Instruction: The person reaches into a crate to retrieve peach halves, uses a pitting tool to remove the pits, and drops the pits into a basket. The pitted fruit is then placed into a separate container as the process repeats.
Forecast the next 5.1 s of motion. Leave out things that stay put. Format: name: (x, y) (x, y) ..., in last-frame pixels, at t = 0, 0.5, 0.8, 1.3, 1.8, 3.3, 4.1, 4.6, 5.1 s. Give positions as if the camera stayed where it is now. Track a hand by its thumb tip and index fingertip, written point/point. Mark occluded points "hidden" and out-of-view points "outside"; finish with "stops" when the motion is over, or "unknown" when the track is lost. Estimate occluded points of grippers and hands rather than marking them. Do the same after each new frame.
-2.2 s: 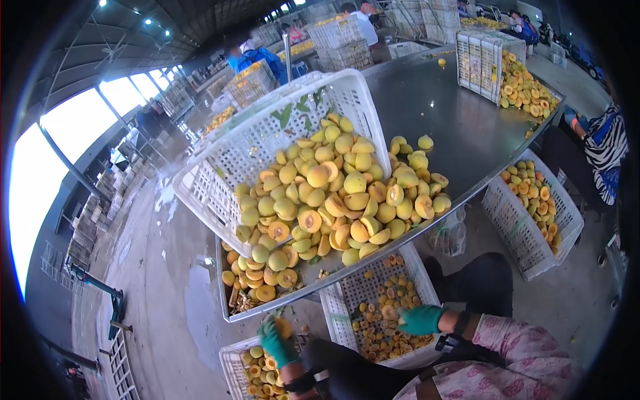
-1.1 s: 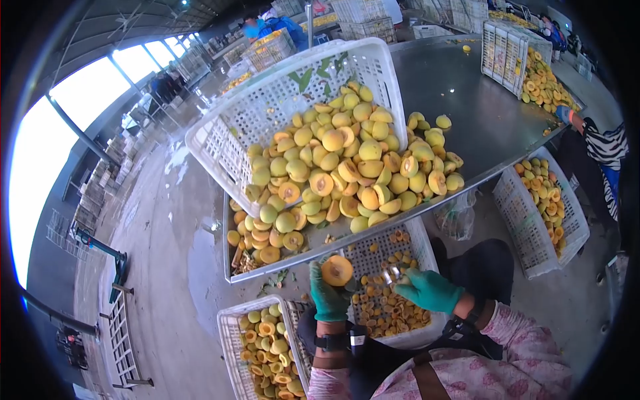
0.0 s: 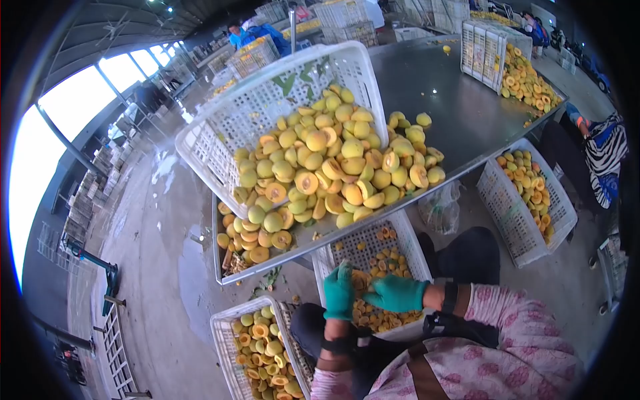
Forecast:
metal pitting tool: (368, 287) (369, 288) (369, 293) (402, 291) (397, 284) (359, 282) (354, 276) (351, 278) (361, 286)
left hand: (346, 264)/(355, 269) (353, 272)/(358, 267) (357, 268)/(367, 265) (263, 314)/(249, 308) (337, 202)/(324, 199) (331, 265)/(339, 262) (331, 255)/(339, 251) (332, 260)/(342, 253) (340, 255)/(348, 252)
right hand: (366, 298)/(373, 297) (371, 296)/(381, 307) (374, 294)/(378, 305) (406, 298)/(398, 289) (399, 295)/(389, 277) (357, 295)/(365, 296) (354, 280)/(363, 297) (355, 284)/(369, 297) (362, 281)/(365, 294)

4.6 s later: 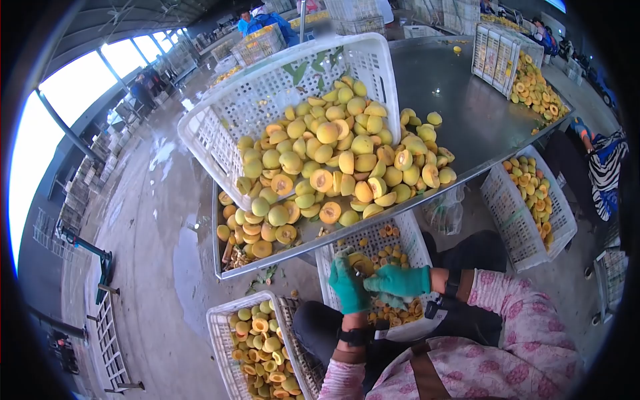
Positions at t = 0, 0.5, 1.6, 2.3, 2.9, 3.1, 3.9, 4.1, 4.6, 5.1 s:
metal pitting tool: (364, 279) (374, 288) (407, 248) (410, 260) (385, 275) (384, 279) (389, 289) (393, 288) (409, 275) (419, 107)
yellow peach half: (330, 212) (330, 212) (330, 212) (347, 237) (369, 268) (372, 270) (381, 278) (379, 273) (302, 270) hidden
left hand: (345, 260)/(354, 253) (353, 255)/(361, 251) (257, 337)/(249, 335) (345, 201)/(333, 195) (345, 261)/(360, 249) (356, 266)/(362, 256) (367, 262)/(376, 261) (368, 257)/(377, 255) (309, 271)/(297, 259) (240, 282)/(229, 270)
right hand: (368, 285)/(381, 299) (376, 282)/(379, 296) (409, 259)/(412, 269) (410, 271)/(407, 267) (383, 287)/(395, 279) (381, 290)/(390, 281) (390, 288)/(392, 304) (395, 280)/(394, 300) (404, 282)/(409, 282) (416, 121)/(416, 117)

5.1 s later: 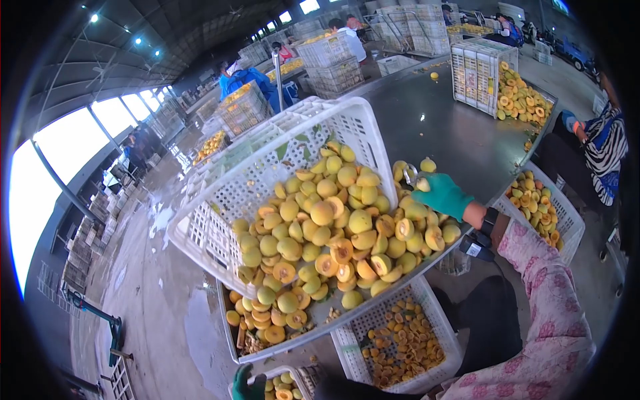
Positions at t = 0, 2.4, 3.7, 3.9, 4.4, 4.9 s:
metal pitting tool: (414, 178) hidden hidden (555, 335) hidden hidden
white perforated crate of peach halves: (287, 195) hidden (590, 299) (586, 304) hidden hidden

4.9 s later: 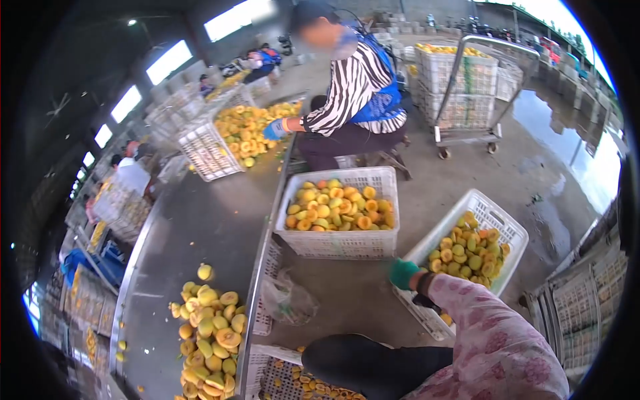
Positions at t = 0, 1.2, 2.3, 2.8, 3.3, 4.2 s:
metal pitting tool: hidden (214, 338) (191, 361) outside outside outside
yellow peach half: hidden hidden (181, 382) outside outside outside

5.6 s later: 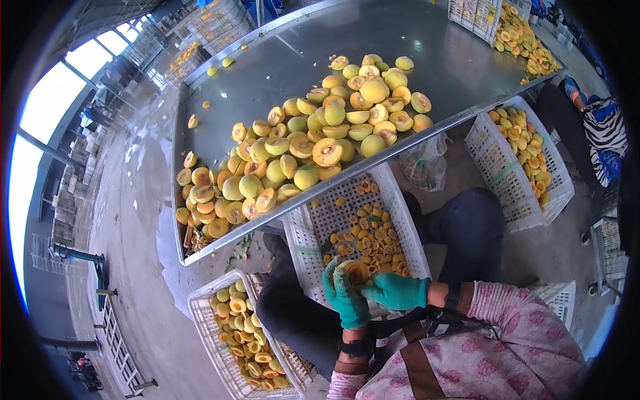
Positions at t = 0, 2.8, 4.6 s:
metal pitting tool: (368, 283) (400, 242) hidden
left hand: (340, 268)/(340, 260) (290, 188)/(275, 175) unknown
right hand: (364, 292)/(364, 296) (402, 255)/(395, 253) unknown

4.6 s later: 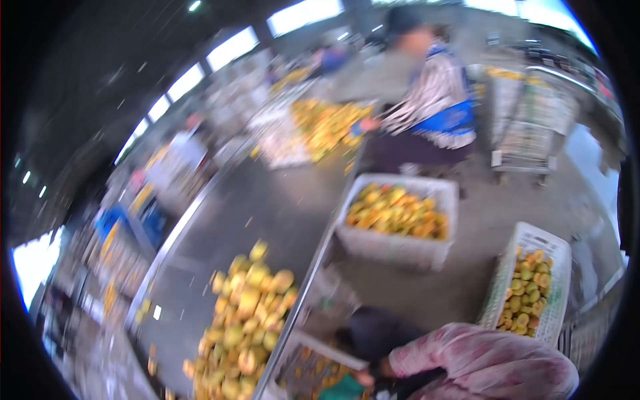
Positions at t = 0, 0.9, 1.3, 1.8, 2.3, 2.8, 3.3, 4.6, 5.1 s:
metal pitting tool: hidden (315, 326) (326, 386) outside outside outside outside (301, 397) outside

